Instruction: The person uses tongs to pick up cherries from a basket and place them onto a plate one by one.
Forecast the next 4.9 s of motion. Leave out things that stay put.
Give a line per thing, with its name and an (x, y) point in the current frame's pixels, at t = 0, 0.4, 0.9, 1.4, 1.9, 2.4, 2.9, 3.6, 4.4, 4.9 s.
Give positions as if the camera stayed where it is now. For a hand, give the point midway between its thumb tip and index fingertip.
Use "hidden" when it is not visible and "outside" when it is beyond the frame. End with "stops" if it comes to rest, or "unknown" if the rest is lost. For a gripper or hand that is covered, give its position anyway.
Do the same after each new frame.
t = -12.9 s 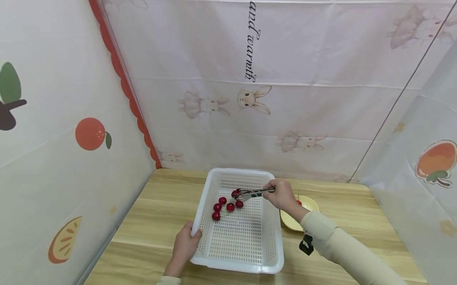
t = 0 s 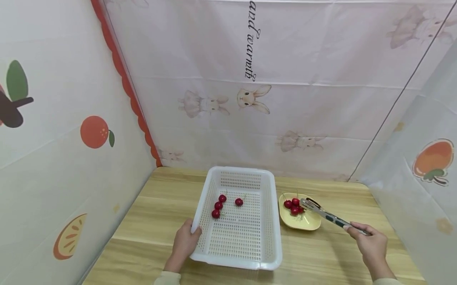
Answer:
metal tongs: (334, 219) (332, 219) (329, 213) (322, 207) (305, 200) (290, 197) (275, 194) (262, 194) (253, 196) (253, 197)
right hand: (341, 226) (341, 225) (339, 221) (332, 215) (316, 208) (300, 202) (285, 198) (271, 194) (259, 194) (258, 195)

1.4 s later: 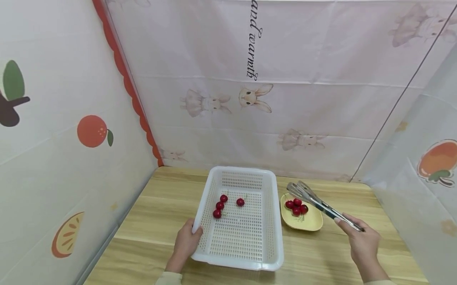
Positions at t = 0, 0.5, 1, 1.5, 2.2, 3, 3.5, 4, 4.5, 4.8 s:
metal tongs: (324, 207) (307, 201) (292, 197) (276, 194) (263, 194) (255, 196) (255, 197) (254, 192) (261, 191) (267, 190)
red cherry: (241, 202) (241, 202) (241, 202) (241, 202) (241, 202) (241, 202) (242, 201) (243, 194) (246, 193) (250, 191)
right hand: (334, 215) (319, 209) (302, 203) (286, 199) (272, 194) (261, 194) (260, 195) (260, 190) (267, 190) (275, 190)

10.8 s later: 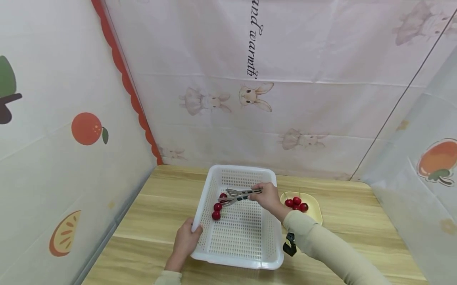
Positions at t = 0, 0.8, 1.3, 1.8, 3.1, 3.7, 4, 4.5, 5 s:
metal tongs: (241, 195) (236, 195) (234, 190) (240, 189) (282, 195) (307, 197) (321, 200) (333, 206) (333, 207)
red cherry: (223, 197) (223, 197) (224, 191) (228, 190) (260, 191) (283, 188) (296, 188) (310, 195) (305, 202)
right hand: (247, 192) (240, 195) (239, 190) (246, 189) (292, 198) (319, 201) (331, 203) (341, 210) (341, 212)

